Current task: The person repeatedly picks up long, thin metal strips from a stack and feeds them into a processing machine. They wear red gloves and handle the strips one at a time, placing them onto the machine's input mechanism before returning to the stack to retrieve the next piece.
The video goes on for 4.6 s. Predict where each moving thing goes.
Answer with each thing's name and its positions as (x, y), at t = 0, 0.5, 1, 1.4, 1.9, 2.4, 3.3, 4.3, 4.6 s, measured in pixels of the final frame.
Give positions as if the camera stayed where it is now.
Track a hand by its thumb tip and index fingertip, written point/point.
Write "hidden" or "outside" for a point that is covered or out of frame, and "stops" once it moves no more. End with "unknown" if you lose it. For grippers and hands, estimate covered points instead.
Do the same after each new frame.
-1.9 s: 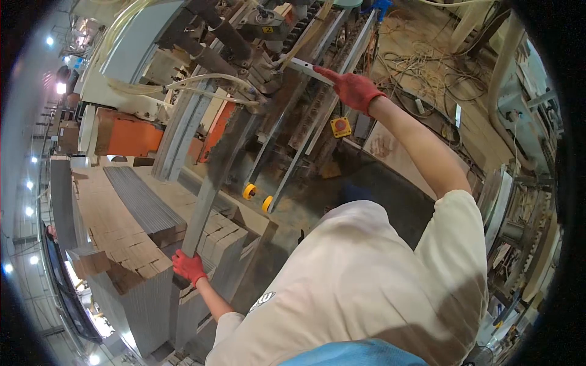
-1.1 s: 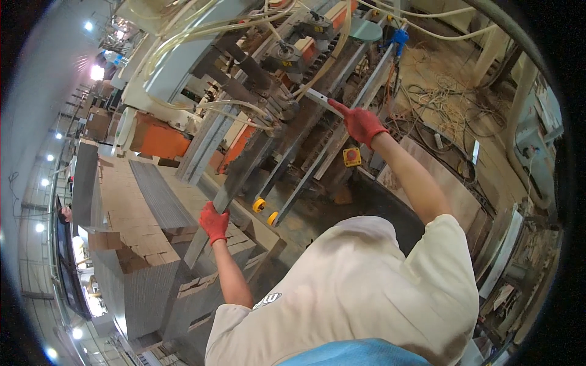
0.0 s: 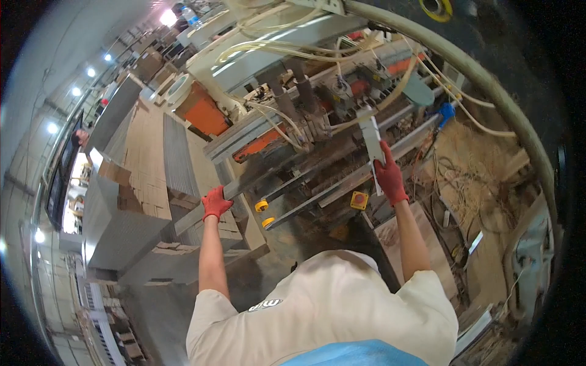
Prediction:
long grey strip: (247, 180) (271, 245) (274, 306) outside outside outside hidden hidden hidden
short white slat: (373, 146) (379, 152) (379, 160) stops
left hand: (232, 202)/(224, 189) (260, 278)/(244, 268) (324, 361)/outside outside outside outside (293, 342)/(289, 344) (108, 180)/(103, 183) (105, 153)/(102, 164)
right hand: (376, 162)/(382, 142) (363, 168)/(366, 158) (253, 294)/(252, 293) (288, 344)/(289, 344) (300, 332)/(301, 331) (317, 309)/(319, 305) (320, 281)/(317, 278) (292, 197)/(298, 195) (296, 197)/(302, 196)

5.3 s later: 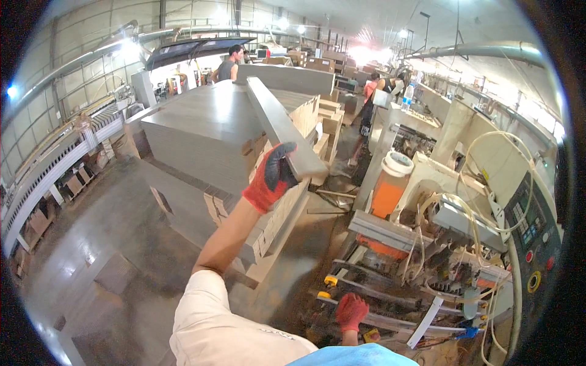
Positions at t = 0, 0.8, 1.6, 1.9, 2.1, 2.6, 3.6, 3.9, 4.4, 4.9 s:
long grey strip: (277, 124) (359, 295) (344, 252) (340, 249) (338, 252) (339, 252) (341, 250) (340, 251) (341, 253) (339, 249)
short white slat: (425, 322) (425, 322) (417, 323) (416, 309) stops
left hand: (289, 141)/(295, 143) (294, 278)/(294, 262) (320, 253)/(319, 240) (319, 251)/(318, 238) (320, 252)/(319, 239) (320, 252)/(320, 239) (318, 251)/(318, 238) stops
right hand: (346, 296)/(349, 298) (376, 317)/(392, 306) (399, 335)/(407, 330) (403, 328)/(420, 312) (406, 326)/(420, 308) (405, 330)/(417, 311) (406, 322)/(416, 315) (406, 322)/(415, 316) (402, 323)/(410, 320) (410, 316)/(406, 320)

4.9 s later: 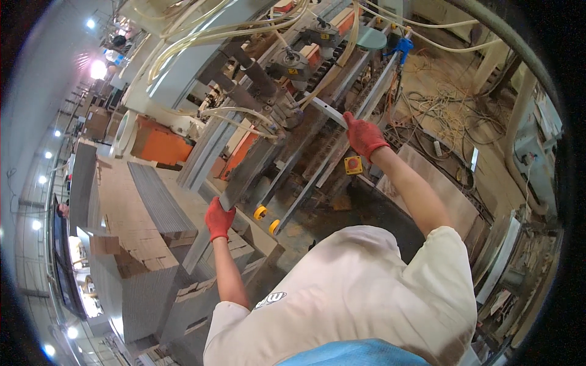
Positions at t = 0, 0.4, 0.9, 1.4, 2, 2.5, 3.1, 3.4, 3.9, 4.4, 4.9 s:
long grey strip: (240, 180) (240, 180) (237, 185) (299, 237) (312, 306) outside outside outside outside outside hidden
short white slat: (331, 113) (334, 113) (359, 105) (360, 111) stops
left hand: (233, 207)/(220, 200) (232, 208)/(219, 199) (234, 209)/(223, 198) (292, 272)/(275, 267) (374, 330)/(365, 344) (401, 340)/(408, 345) (408, 360)/(415, 363) (418, 346)/(432, 345) (422, 339)/(436, 330) (401, 349)/(407, 348) (390, 354)/(393, 353)
right hand: (345, 123)/(350, 125) (348, 132)/(351, 118) (364, 104)/(366, 110) (313, 216)/(300, 201) (311, 291)/(298, 296) (330, 302)/(329, 303) (341, 277)/(340, 275) (349, 282)/(348, 281) (373, 272)/(366, 271) (373, 239)/(369, 237) (382, 243)/(381, 237)

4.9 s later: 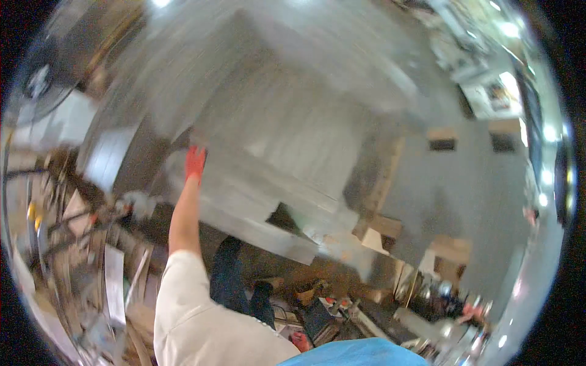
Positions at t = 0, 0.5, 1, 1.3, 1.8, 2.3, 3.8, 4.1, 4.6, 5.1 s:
long grey strip: (510, 291) (510, 291) (510, 291) (510, 291) (508, 293) (505, 298) (389, 335) (398, 329) stops
left hand: (204, 147)/(196, 142) (280, 290)/(284, 283) (365, 276)/(367, 267) (419, 320)/(424, 315) (499, 312)/(503, 299) (499, 316)/(495, 315) (407, 322)/(415, 323) (404, 329)/(411, 329) stops
right hand: (294, 331)/(294, 330) (304, 327)/(311, 326) (386, 363)/(389, 365) (381, 352)/(378, 351) (377, 354)/(375, 354) (376, 356)/(374, 356) outside outside outside outside

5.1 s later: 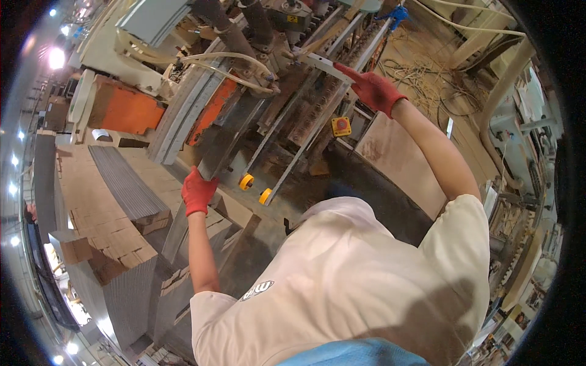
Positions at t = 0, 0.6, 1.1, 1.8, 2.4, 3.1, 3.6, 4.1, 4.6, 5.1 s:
long grey strip: (218, 151) (218, 149) (219, 147) (221, 142) (219, 146) (214, 159) (207, 168) (219, 170) (249, 184) (257, 192)
short white slat: (330, 68) (329, 68) (328, 69) (321, 69) (323, 71) (325, 69) (326, 70) (350, 71) (352, 67) (353, 66)
left hand: (217, 177)/(200, 174) (213, 176)/(198, 172) (211, 178)/(198, 175) (212, 177)/(199, 173) (213, 180)/(199, 174) (212, 181)/(193, 169) (204, 194)/(187, 183) (213, 205)/(197, 192) (248, 235)/(226, 226) (263, 244)/(238, 236)
right hand: (355, 86)/(337, 64) (355, 90)/(337, 64) (353, 90)/(335, 66) (346, 91)/(345, 79) (350, 93)/(347, 81) (348, 91)/(346, 73) (347, 88)/(345, 72) (361, 77)/(357, 81) (357, 72)/(359, 69) (353, 88)/(364, 63)

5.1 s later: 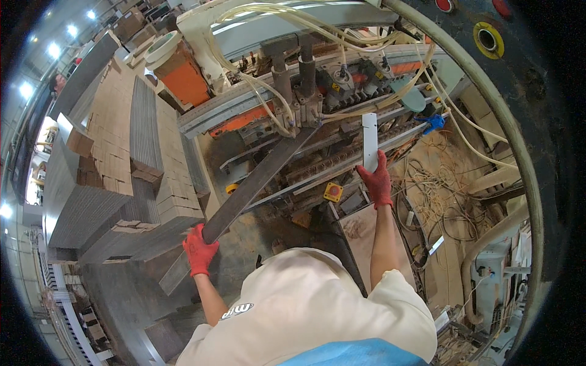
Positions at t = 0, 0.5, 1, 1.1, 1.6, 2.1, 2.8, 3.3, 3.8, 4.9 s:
long grey strip: (237, 201) (238, 206) (264, 233) (263, 249) (252, 301) (277, 361) outside outside hidden hidden
left hand: (217, 244)/(203, 226) (220, 249)/(204, 231) (229, 285)/(215, 277) (229, 295)/(219, 296) (259, 358)/(247, 363) (324, 360)/outside outside outside outside (136, 185)/(122, 184)
right hand: (359, 167)/(380, 150) (366, 164)/(385, 151) (285, 212)/(289, 203) (277, 212)/(282, 209) (246, 249)/(248, 246) (249, 339)/(246, 337) (269, 308)/(268, 307) (286, 294)/(284, 290) (303, 296)/(300, 290) (274, 171)/(277, 157)

